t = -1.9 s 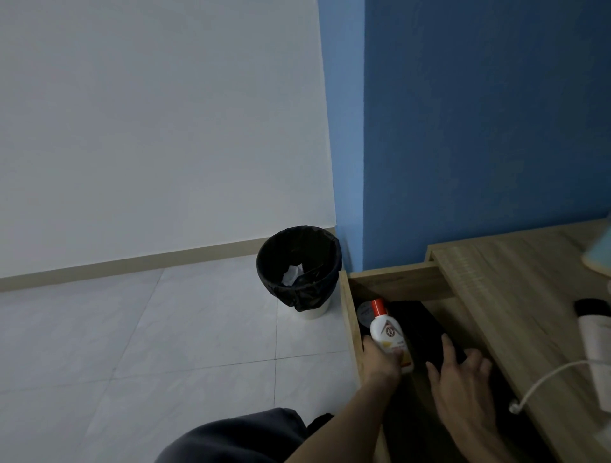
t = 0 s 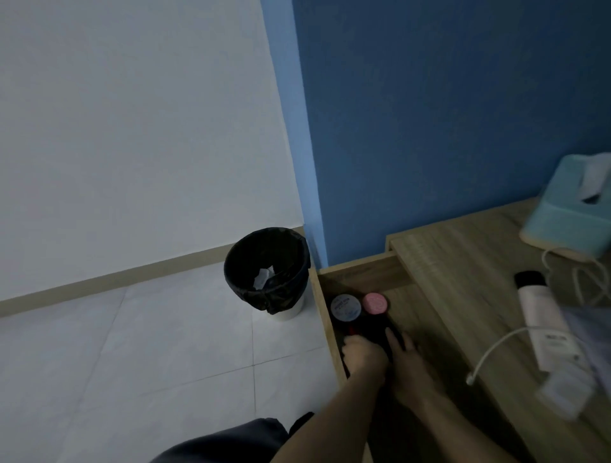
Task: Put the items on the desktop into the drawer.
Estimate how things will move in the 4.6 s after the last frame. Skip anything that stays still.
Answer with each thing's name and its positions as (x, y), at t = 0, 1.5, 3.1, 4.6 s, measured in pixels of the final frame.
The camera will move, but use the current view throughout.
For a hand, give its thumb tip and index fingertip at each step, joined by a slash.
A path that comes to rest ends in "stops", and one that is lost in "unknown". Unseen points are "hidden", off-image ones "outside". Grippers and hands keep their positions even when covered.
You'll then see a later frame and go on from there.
white bottle with red cap: (354, 335) (378, 349) stops
black phone: (377, 332) (396, 331) stops
white tube with black cap: (545, 323) (578, 314) (374, 355) hidden
pack of wet wipes: (594, 342) outside (415, 353) (408, 410)
left hand: (365, 334)/(354, 331) (583, 322)/(541, 300) (383, 362)/(373, 353) (372, 376)/(356, 369)
right hand: (384, 364)/(388, 318) outside (432, 342)/(433, 338) (407, 376)/(411, 352)

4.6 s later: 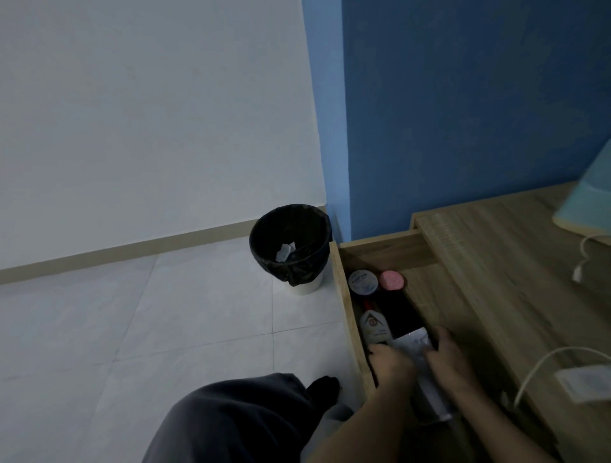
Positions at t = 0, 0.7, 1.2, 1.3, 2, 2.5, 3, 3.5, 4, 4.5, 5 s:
pack of wet wipes: (423, 372) (481, 352) stops
white charger plug: (585, 384) (585, 384) (585, 384) (585, 384) (585, 384) (585, 384) (585, 384) (601, 380) (494, 307) (409, 316) (392, 323)
left hand: (390, 339)/(375, 334) outside outside outside outside/(596, 353) outside outside (603, 394)/(587, 350) (484, 309)/(480, 286) (393, 308)/(391, 276) (375, 316)/(377, 279)
right hand: (424, 342)/(429, 322) outside outside outside outside outside outside outside (505, 322)/(498, 301) (411, 322)/(417, 327) (400, 331)/(403, 327)

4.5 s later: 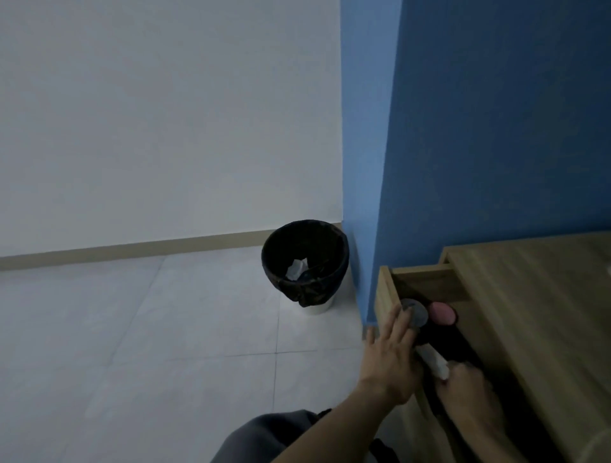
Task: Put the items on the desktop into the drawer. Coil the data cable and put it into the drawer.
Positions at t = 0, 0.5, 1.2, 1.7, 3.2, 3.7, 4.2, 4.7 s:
white charger plug: (433, 362) (413, 368) hidden hidden hidden hidden hidden hidden
left hand: (419, 355)/(419, 317) (398, 361)/(402, 319) outside outside unknown
right hand: (437, 371)/(443, 377) (423, 380)/(427, 374) outside outside unknown

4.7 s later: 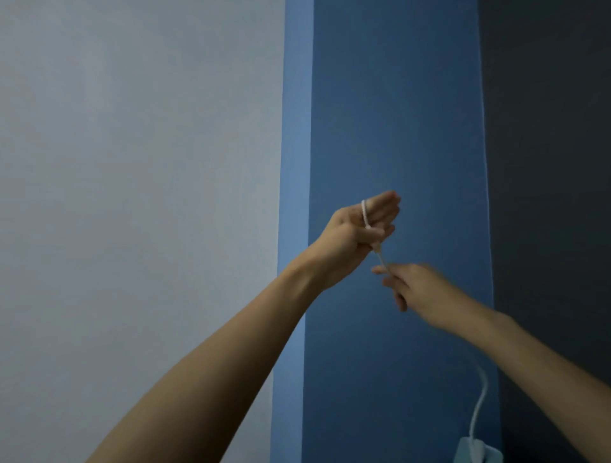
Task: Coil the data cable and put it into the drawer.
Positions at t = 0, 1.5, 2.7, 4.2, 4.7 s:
white data cable: (384, 263) (446, 301) (379, 302) (392, 266) (389, 256)
left hand: (377, 243)/(390, 203) (391, 272)/(416, 284) (374, 288)/(399, 279) (392, 280)/(409, 290) (405, 289)/(434, 267)
right hand: (383, 278)/(371, 276) (382, 236)/(385, 241) (389, 309)/(394, 324) (397, 268)/(405, 264) (393, 275)/(390, 276)

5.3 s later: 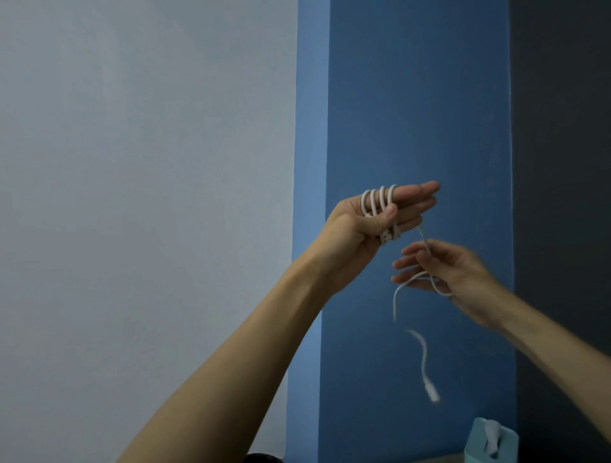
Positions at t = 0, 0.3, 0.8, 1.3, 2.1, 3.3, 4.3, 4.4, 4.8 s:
white data cable: (384, 204) (373, 203) (371, 216) (368, 210) (372, 215) (397, 251) (381, 275) (381, 269) (370, 256)
left hand: (397, 210)/(422, 189) (384, 214)/(402, 192) (385, 230)/(406, 216) (383, 226)/(405, 212) (384, 223)/(405, 207) (405, 270)/(430, 266) (398, 291)/(412, 298) (401, 290)/(422, 285) (385, 270)/(401, 264)
right hand: (413, 253)/(405, 254) (421, 280)/(401, 260) (405, 290)/(409, 281) (434, 335)/(439, 339) (394, 231)/(363, 257) (384, 233)/(387, 251) (382, 257)/(386, 270) (380, 267)/(381, 277) (370, 300)/(374, 320)

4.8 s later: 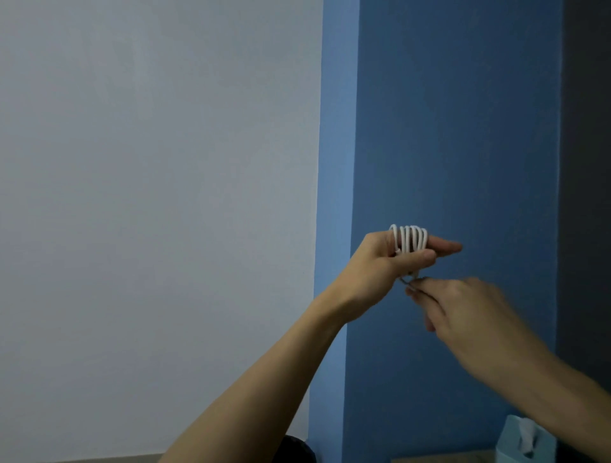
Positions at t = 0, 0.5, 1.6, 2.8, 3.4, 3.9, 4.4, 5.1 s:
white data cable: (410, 241) (392, 246) (411, 250) (423, 240) (418, 249) (414, 248) (418, 247) (397, 265)
left hand: (425, 255)/(444, 250) (397, 235)/(400, 248) (419, 226)/(425, 274) (419, 209)/(414, 232) (423, 233)/(412, 241) (407, 230)/(402, 237) (404, 227)/(405, 237) (379, 252)/(392, 255)
right hand: (409, 286)/(413, 307) (420, 272)/(423, 267) (424, 252)/(414, 250) (431, 231)/(425, 191) (406, 261)/(411, 257) (414, 250)/(398, 241) (439, 246)/(408, 237) (558, 135)/(540, 142)

